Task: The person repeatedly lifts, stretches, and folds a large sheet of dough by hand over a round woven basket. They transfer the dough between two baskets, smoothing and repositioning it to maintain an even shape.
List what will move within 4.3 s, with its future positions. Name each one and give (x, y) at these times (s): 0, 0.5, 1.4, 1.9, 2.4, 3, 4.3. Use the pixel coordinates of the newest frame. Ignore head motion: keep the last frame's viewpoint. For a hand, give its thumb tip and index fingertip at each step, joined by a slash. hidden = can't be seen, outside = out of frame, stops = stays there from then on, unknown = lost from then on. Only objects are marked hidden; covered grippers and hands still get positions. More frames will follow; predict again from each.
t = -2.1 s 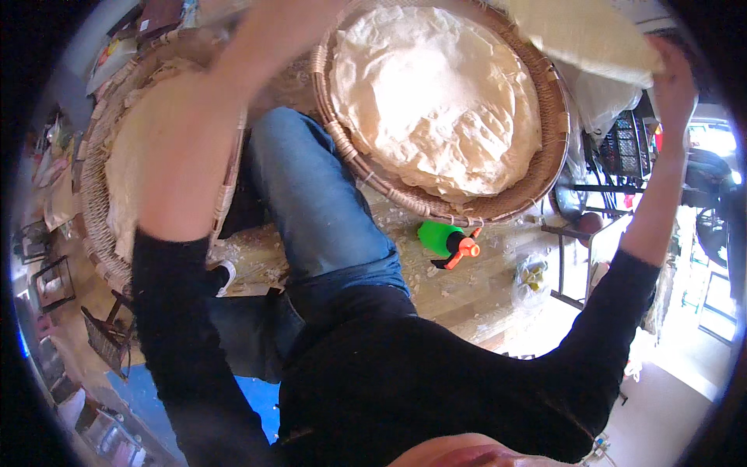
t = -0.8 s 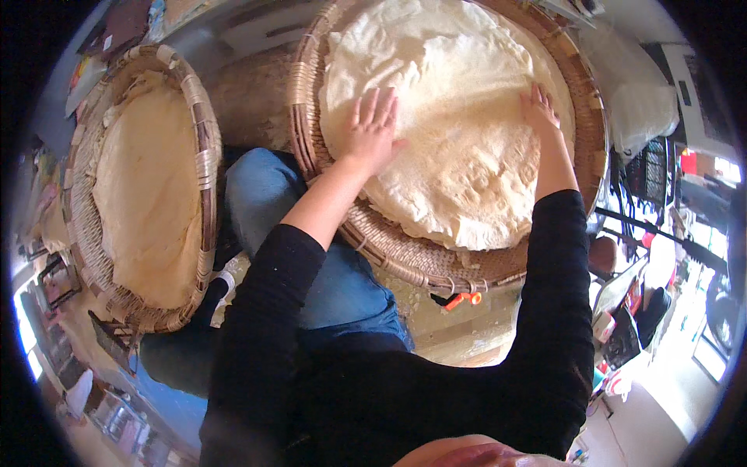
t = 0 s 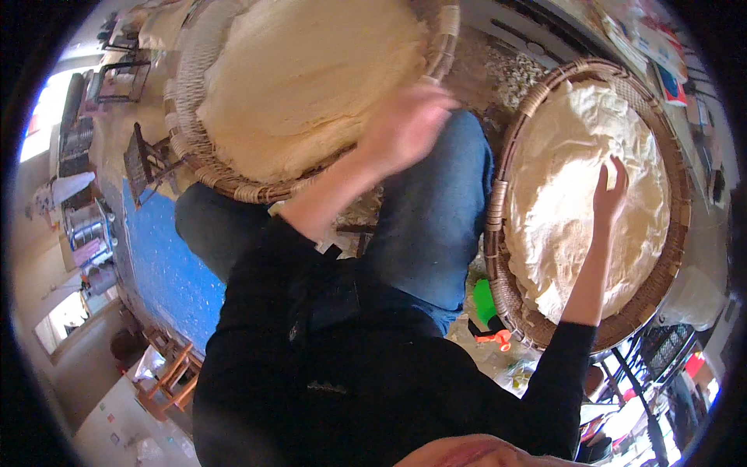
thin round dough sheet: (309, 82) (310, 77) (253, 43) (254, 66) (303, 301) (692, 207) (579, 202)
left hand: (440, 119)/(445, 106) (300, 111)/(300, 106) (316, 136)/(315, 121) (247, 67)/(280, 41) (157, 97)/(185, 63) (606, 13)/(609, 27) (529, 188)/(537, 179)
right hand: (604, 164)/(612, 155) (430, 132)/(420, 121) outside unknown

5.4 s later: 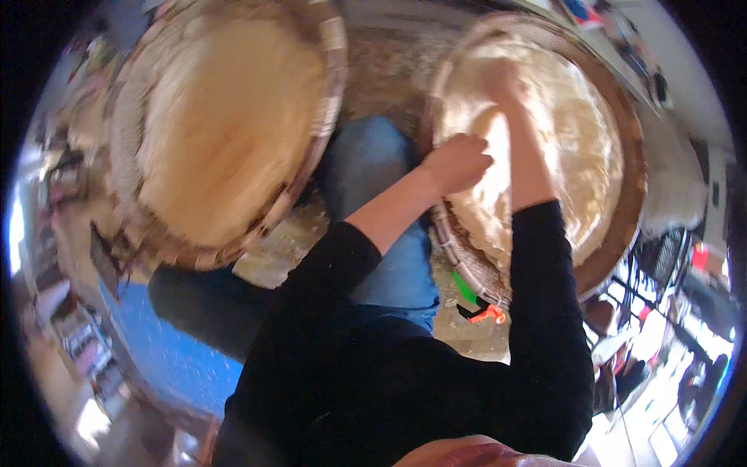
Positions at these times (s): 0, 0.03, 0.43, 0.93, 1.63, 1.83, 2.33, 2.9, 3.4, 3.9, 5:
thin round dough sheet: (231, 128) (231, 128) (231, 128) (223, 162) (220, 147) (217, 140) (168, 156) (187, 82) (224, 87) (386, 134) (529, 172)
left hand: (476, 173)/(479, 169) (480, 174)/(482, 169) (254, 184)/(246, 166) (229, 186)/(229, 180) (240, 164)/(239, 153) (219, 145)/(217, 137) (210, 172)/(205, 159) (253, 196)/(247, 188) (219, 143)/(232, 124) (176, 205)/(211, 163) (492, 214)/(487, 202)
right hand: (480, 81)/(487, 66) (480, 82)/(485, 69) (349, 294)/(333, 275) (249, 454)/(240, 439) (262, 182)/(259, 173) (254, 189)/(255, 179) (209, 131)/(205, 142) outside unknown

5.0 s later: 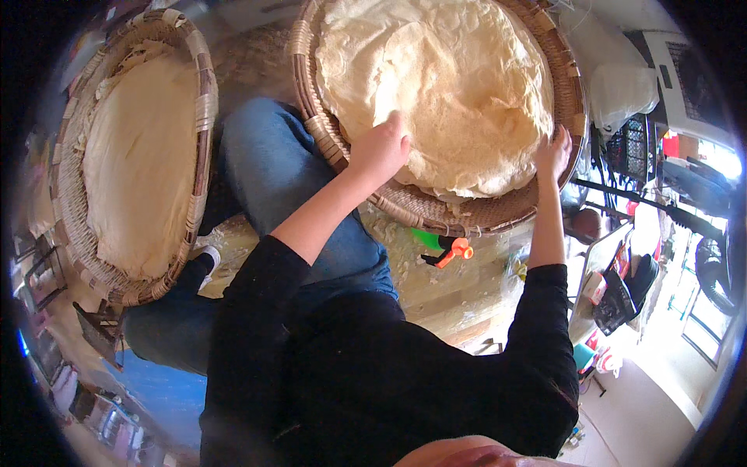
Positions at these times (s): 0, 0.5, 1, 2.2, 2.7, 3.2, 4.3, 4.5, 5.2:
thin round dough sheet: (438, 93) (433, 84) (413, 78) (413, 78) (413, 78) (413, 78) (413, 78) (413, 78) hidden
thin round dough sheet: (142, 163) (142, 163) (142, 163) (150, 185) (109, 200) (86, 162) (322, 24) outside (431, 90)
left hand: (410, 146)/(401, 137) (409, 177)/(408, 168) (172, 196)/(173, 191) (174, 167)/(175, 166) (138, 177)/(134, 168) (82, 207)/(82, 201) unknown
right hand: (540, 136)/(559, 126) (504, 121)/(523, 111) (466, 90)/(469, 78) (194, 201)/(199, 193) (157, 149)/(162, 153) (100, 71)/(112, 60) outside (670, 68)/(659, 51) (474, 148)/(495, 131)

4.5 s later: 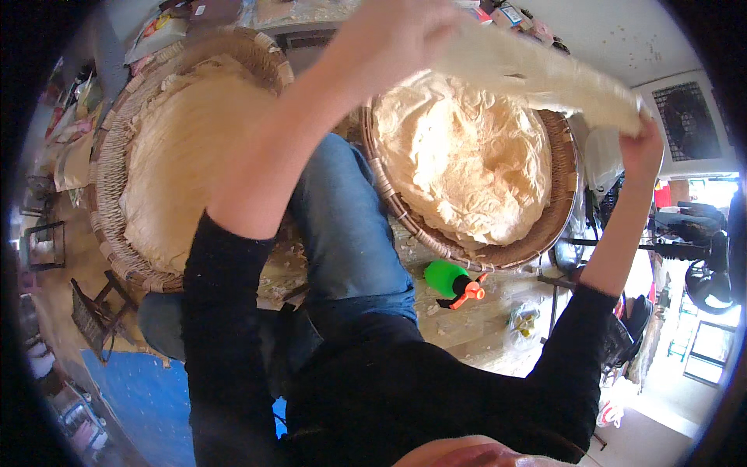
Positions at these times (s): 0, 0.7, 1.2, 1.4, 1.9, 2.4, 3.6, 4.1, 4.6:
thin round dough sheet: (525, 68) (457, 153) (451, 145) stops
thin round dough sheet: (187, 158) (187, 158) (187, 158) (187, 158) (192, 181) (187, 165) (144, 147) (75, 207) (133, 122)
left hand: (436, 39)/(450, 26) (421, 203)/(422, 184) (310, 167)/(309, 153) (226, 214)/(223, 204) (221, 196)/(225, 198) (164, 166)/(170, 170) (104, 187)/(114, 186) unknown
right hand: (636, 114)/(629, 103) (487, 204)/(503, 191) (474, 193)/(485, 182) (422, 177)/(422, 166) (241, 225)/(235, 215) (229, 219)/(241, 211) (150, 60)/(153, 63) unknown

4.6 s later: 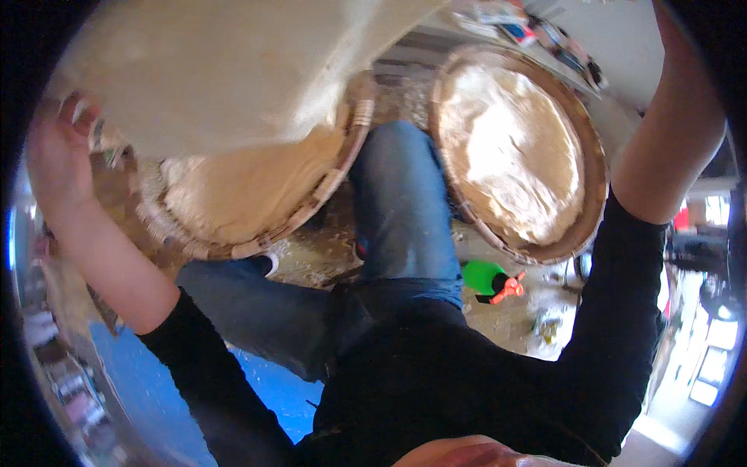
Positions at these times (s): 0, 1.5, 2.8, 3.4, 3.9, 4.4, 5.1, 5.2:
thin round dough sheet: (228, 64) (506, 147) (501, 135) (503, 149) (503, 136) stops
thin round dough sheet: (245, 187) (245, 187) (245, 187) (245, 187) (245, 187) (256, 149) (219, 133) (207, 134)

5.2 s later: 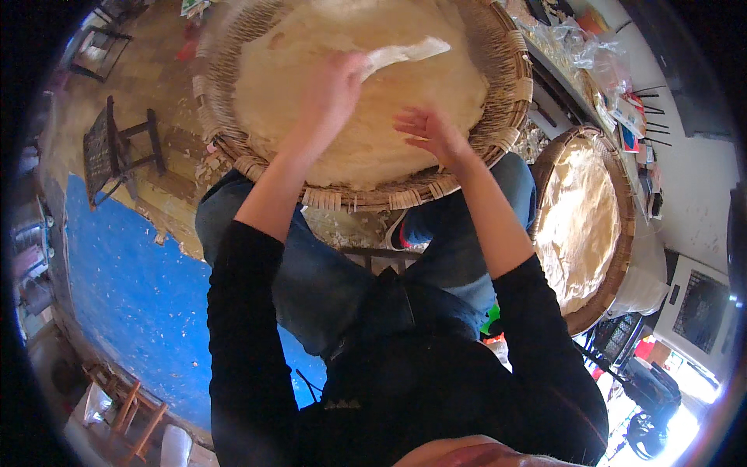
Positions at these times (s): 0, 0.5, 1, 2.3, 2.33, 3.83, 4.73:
thin round dough sheet: (373, 53) (312, 35) outside (555, 237) (553, 238) (578, 230) (578, 230)
thin round dough sheet: hidden (382, 93) (382, 93) (382, 93) (382, 93) (382, 93) (365, 102)
left hand: (364, 70)/(366, 67) (352, 141)/(358, 119) (401, 76)/(420, 74) (550, 250)/(542, 242) (542, 254)/(534, 245) (356, 146)/(355, 137) (373, 136)/(364, 131)
right hand: (422, 102)/(400, 108) outside unknown

